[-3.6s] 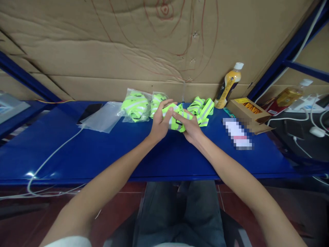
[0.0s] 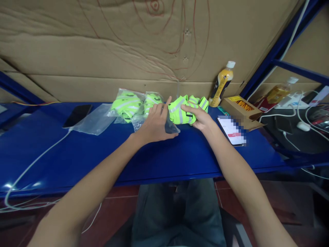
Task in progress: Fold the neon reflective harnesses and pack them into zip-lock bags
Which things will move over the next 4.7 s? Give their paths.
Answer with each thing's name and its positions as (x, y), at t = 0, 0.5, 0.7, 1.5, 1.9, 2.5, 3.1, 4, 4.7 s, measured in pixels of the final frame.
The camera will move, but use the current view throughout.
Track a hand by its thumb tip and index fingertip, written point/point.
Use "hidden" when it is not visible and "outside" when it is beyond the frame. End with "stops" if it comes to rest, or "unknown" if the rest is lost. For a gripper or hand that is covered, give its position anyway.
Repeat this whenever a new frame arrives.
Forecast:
neon reflective harness: (180, 111) (182, 111) (180, 115) (175, 117) (175, 119) (173, 118) (174, 118) (173, 115) (171, 120)
clear zip-lock bag: (157, 125) (154, 123) (154, 123) (150, 127) (149, 125) (149, 124) (151, 135) (151, 129) (151, 133)
left hand: (177, 135)/(172, 98) (174, 132)/(170, 96) (172, 130)/(169, 95) (173, 132)/(167, 104) (170, 134)/(171, 102) (172, 138)/(172, 99) (171, 126)/(168, 120) (171, 123)/(164, 120) (175, 127)/(168, 123)
right hand: (181, 106)/(179, 103) (180, 108)/(180, 104) (176, 114)/(179, 105) (169, 118)/(175, 112) (168, 120)/(172, 114) (165, 119)/(170, 112) (168, 120)/(172, 112) (167, 119)/(173, 111) (165, 116)/(173, 115)

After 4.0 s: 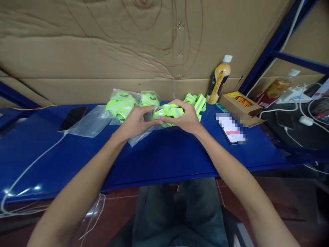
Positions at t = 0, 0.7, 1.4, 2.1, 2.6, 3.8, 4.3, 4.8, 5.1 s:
neon reflective harness: (168, 115) (166, 119) (165, 119) (163, 118) (162, 120) (160, 122) (157, 126) (158, 133) (155, 134)
clear zip-lock bag: (145, 130) (146, 134) (149, 133) (148, 132) (149, 130) (152, 128) (153, 129) (155, 135) (154, 134)
left hand: (166, 123)/(159, 120) (170, 127)/(164, 123) (171, 124)/(165, 118) (169, 124)/(165, 103) (168, 127)/(161, 107) (170, 132)/(162, 117) (169, 136)/(166, 112) (172, 132)/(166, 126) (170, 126)/(167, 122)
right hand: (161, 119)/(167, 110) (158, 116)/(168, 114) (161, 109)/(167, 110) (162, 114)/(159, 104) (160, 120)/(163, 117) (155, 119)/(156, 115) (158, 117)/(158, 114) (155, 120)/(164, 122) (158, 109)/(169, 126)

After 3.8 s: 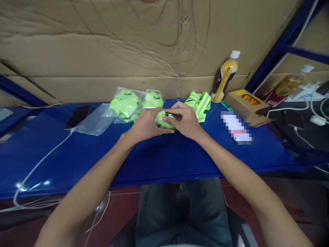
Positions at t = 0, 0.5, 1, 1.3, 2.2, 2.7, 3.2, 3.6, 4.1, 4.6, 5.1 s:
neon reflective harness: (164, 121) (161, 125) (160, 132) (157, 132) (162, 130) (162, 133) (157, 119) (159, 104) (166, 107) (168, 103) (168, 103)
clear zip-lock bag: (157, 126) (157, 127) (157, 134) (156, 132) (161, 129) (161, 131) (157, 115) (156, 99) (165, 107) (168, 103) (168, 103)
left hand: (175, 130)/(166, 116) (174, 135)/(170, 110) (176, 131)/(171, 125) (175, 125)/(171, 121) (173, 113)/(167, 116) (176, 123)/(172, 121) (163, 104)/(159, 106) (149, 91)/(156, 97) (154, 103)/(155, 100) (176, 124)/(178, 108) (176, 124)/(178, 108)
right hand: (160, 118)/(161, 114) (162, 116)/(163, 113) (160, 119)/(169, 121) (163, 107)/(174, 125) (165, 109)/(169, 114) (166, 110)/(170, 117) (169, 101)/(175, 104) (161, 113)/(169, 109) (168, 109)/(175, 114) (184, 115)/(193, 109) (189, 118)/(186, 105)

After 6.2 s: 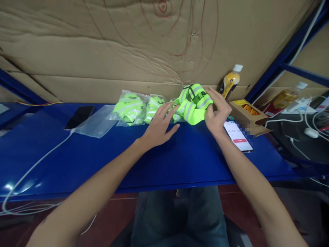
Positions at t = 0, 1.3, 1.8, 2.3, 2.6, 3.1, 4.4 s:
neon reflective harness: (194, 104) (205, 100) (210, 99) (170, 104) (179, 105) (175, 61) (178, 84)
left hand: (179, 125)/(180, 106) (181, 129)/(183, 114) (196, 117)/(194, 93) (158, 105)/(152, 94) (166, 108)/(161, 99) (179, 73)/(180, 47) (172, 81)/(178, 80)
right hand: (211, 105)/(204, 92) (228, 91)/(226, 88) (216, 93)/(213, 89) (191, 108)/(192, 108) (189, 106)/(195, 79) (192, 62)/(176, 49) (178, 91)/(175, 80)

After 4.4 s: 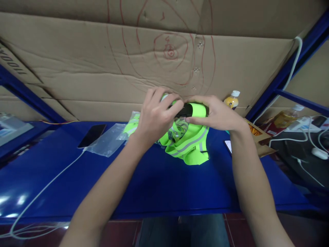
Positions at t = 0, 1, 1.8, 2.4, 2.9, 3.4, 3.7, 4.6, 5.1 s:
neon reflective harness: (185, 134) (187, 133) (184, 127) (173, 99) (178, 140) (170, 142) (170, 143) (183, 142) (179, 140)
left hand: (177, 110)/(183, 109) (181, 122)/(184, 113) (95, 65)/(100, 72) (28, 104)/(31, 104) (49, 50)/(56, 49) (168, 110)/(179, 98) (168, 110)/(178, 103) (195, 122)/(193, 86) (177, 111)/(179, 110)
right hand: (183, 121)/(180, 109) (183, 124)/(178, 108) (270, 67)/(255, 69) outside (307, 54)/(302, 49) (190, 108)/(175, 92) (191, 108)/(175, 93) (189, 127)/(196, 112) (193, 124)/(191, 110)

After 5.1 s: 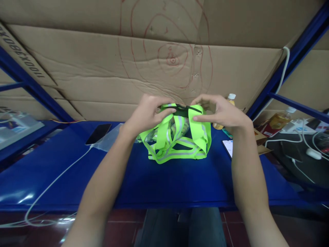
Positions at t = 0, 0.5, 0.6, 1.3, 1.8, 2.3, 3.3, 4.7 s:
neon reflective harness: (179, 136) (176, 138) (174, 136) (176, 131) (178, 133) (182, 132) (179, 131) (183, 125)
left hand: (177, 111)/(179, 110) (180, 123)/(178, 126) (176, 117)/(175, 121) (178, 109)/(174, 111) (182, 114)/(181, 108) (179, 111)/(176, 111) unknown
right hand: (191, 121)/(190, 110) (186, 118)/(183, 109) (188, 114)/(185, 97) (195, 111)/(180, 103) (182, 121)/(193, 123) (187, 122)/(195, 123) (186, 112)/(180, 114) (197, 83)/(189, 99)

